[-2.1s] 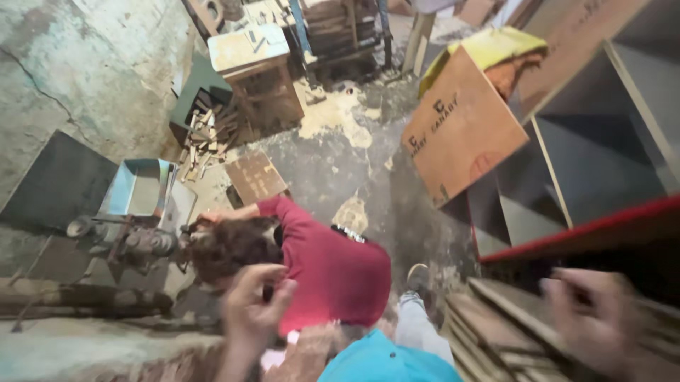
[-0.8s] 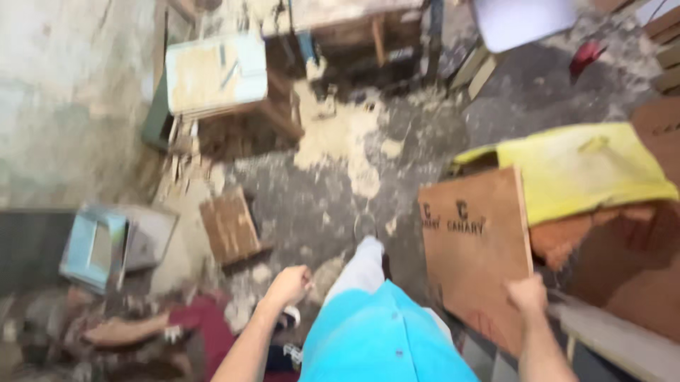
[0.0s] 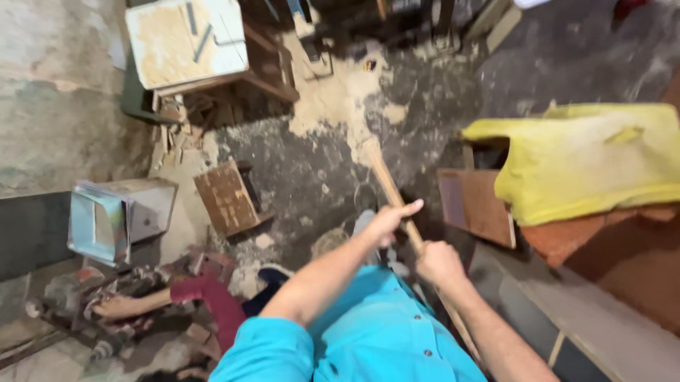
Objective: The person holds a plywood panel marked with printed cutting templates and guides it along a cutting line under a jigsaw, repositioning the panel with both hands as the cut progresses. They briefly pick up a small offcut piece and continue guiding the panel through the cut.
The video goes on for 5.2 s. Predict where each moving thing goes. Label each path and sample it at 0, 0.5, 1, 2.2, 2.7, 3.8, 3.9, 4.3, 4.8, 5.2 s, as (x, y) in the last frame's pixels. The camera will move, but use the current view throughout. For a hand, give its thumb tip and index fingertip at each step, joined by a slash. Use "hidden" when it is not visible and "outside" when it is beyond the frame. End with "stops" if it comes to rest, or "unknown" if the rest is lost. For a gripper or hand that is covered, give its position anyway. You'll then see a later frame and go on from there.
plywood panel with printed templates: (416, 242) (344, 202) (304, 143) (273, 77) (279, 94) (361, 39) (364, 44) (375, 35) (376, 30) (374, 28)
left hand: (421, 198)/(412, 208) (317, 262)/(314, 254) (290, 318)/(284, 285) (169, 137)/(164, 139) (182, 148)/(181, 154) (222, 188)/(223, 184) (214, 178)/(221, 179) (258, 169)/(260, 167) (256, 167)/(250, 170) (257, 164)/(252, 169)
right hand: (420, 253)/(420, 250) (417, 193)/(434, 184) (441, 158)/(443, 170) outside outside (498, 140)/(489, 156) (509, 127)/(499, 139) (517, 122)/(525, 110) (506, 126)/(537, 98) (508, 123)/(539, 92)

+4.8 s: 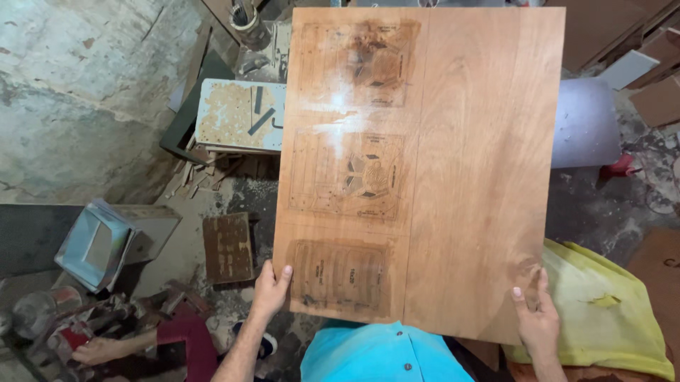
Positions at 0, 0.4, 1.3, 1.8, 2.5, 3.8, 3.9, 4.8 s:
left hand: (290, 264)/(282, 261) (291, 261)/(283, 261) (294, 263)/(286, 263) (298, 267)/(288, 268) (308, 275)/(299, 276) (285, 259)/(276, 256) (290, 260)/(280, 259) (310, 269)/(292, 264)
right hand: (514, 290)/(543, 272) (517, 288)/(545, 268) (520, 285)/(548, 263) (526, 286)/(553, 263) (540, 287)/(566, 263) (511, 290)/(539, 267) (517, 288)/(546, 266) (533, 283)/(560, 259)

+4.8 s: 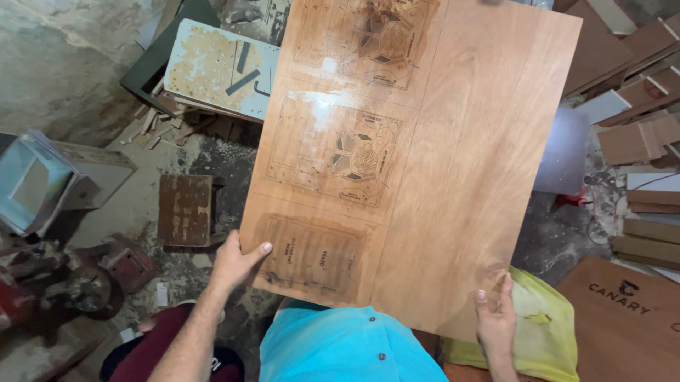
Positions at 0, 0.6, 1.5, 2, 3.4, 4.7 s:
plywood panel with printed templates: (406, 157) (408, 155) (412, 152) (415, 149) (417, 137) (420, 130)
left hand: (268, 246)/(249, 237) (278, 249)/(257, 244) (285, 245)/(265, 240) (284, 239)/(263, 234) (284, 229)/(265, 226) (292, 223)/(271, 221)
right hand: (479, 292)/(508, 274) (489, 289)/(516, 271) (496, 280)/(522, 260) (494, 275)/(522, 254) (495, 265)/(523, 245) (502, 256)/(529, 235)

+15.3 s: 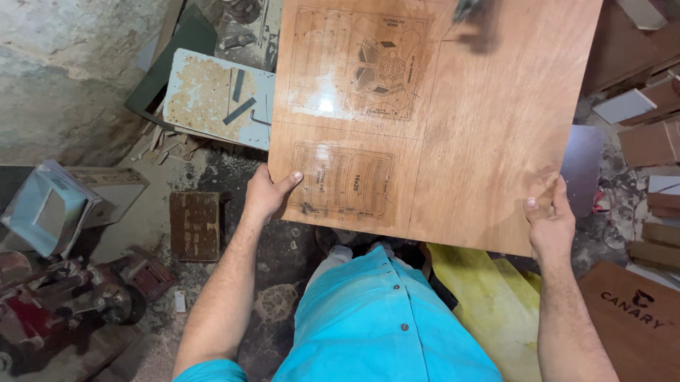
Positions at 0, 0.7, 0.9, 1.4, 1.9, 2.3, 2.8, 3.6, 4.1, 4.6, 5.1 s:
plywood panel with printed templates: (436, 70) (437, 73) (436, 72) (435, 74) (432, 78) (435, 80) (433, 79) (433, 80) (434, 82) stops
left hand: (299, 175)/(281, 172) (299, 175)/(280, 171) (299, 175)/(280, 171) (298, 176)/(280, 174) (299, 178)/(280, 175) (301, 178)/(281, 173) (300, 190)/(271, 185) stops
right hand: (529, 202)/(557, 177) (527, 204)/(556, 177) (528, 203)/(556, 178) (527, 204)/(556, 176) (528, 202)/(559, 175) (528, 203)/(563, 178) (516, 214)/(559, 202) (517, 211)/(560, 197) (513, 211)/(554, 198) stops

